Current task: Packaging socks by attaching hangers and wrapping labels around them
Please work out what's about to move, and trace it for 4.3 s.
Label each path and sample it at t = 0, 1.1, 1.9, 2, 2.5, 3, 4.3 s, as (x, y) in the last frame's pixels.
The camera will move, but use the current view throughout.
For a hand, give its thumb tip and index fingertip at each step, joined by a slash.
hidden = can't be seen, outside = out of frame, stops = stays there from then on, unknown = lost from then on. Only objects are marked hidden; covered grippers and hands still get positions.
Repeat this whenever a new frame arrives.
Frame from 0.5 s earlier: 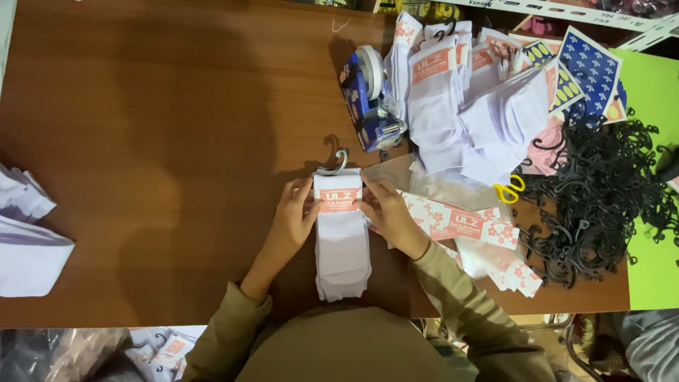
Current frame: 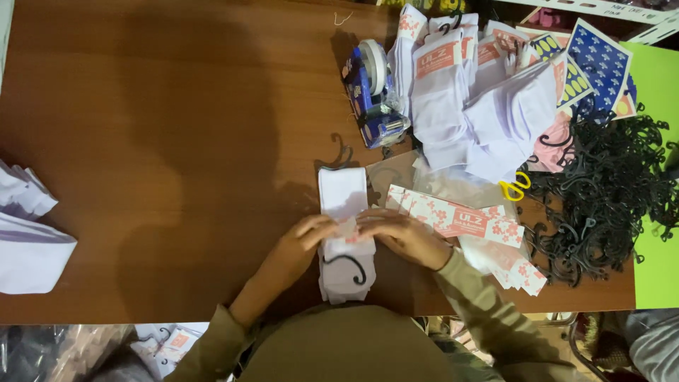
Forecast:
white sock pair with pink label and black hanger: (347, 260) (347, 265) (504, 143) (520, 99) (497, 95) stops
white sock pair with black hanger: (344, 202) (344, 202) (344, 202) (344, 202) (344, 202) (344, 202) (349, 243)
pink floral paper label: (458, 219) (458, 219) (458, 219) (458, 219) (453, 219) (432, 236) (345, 199)
left hand: (318, 237)/(334, 229) (346, 255)/(337, 247) (326, 223)/(333, 209) (344, 238)/(348, 219) (382, 273)/(380, 251) (385, 286)/(384, 256) (328, 211)/(321, 199)
right hand: (370, 234)/(356, 233) (365, 208)/(359, 204) (556, 145)/(560, 127) (576, 149)/(588, 135) (463, 214)/(463, 205) (444, 229)/(442, 222) (362, 207)/(367, 193)

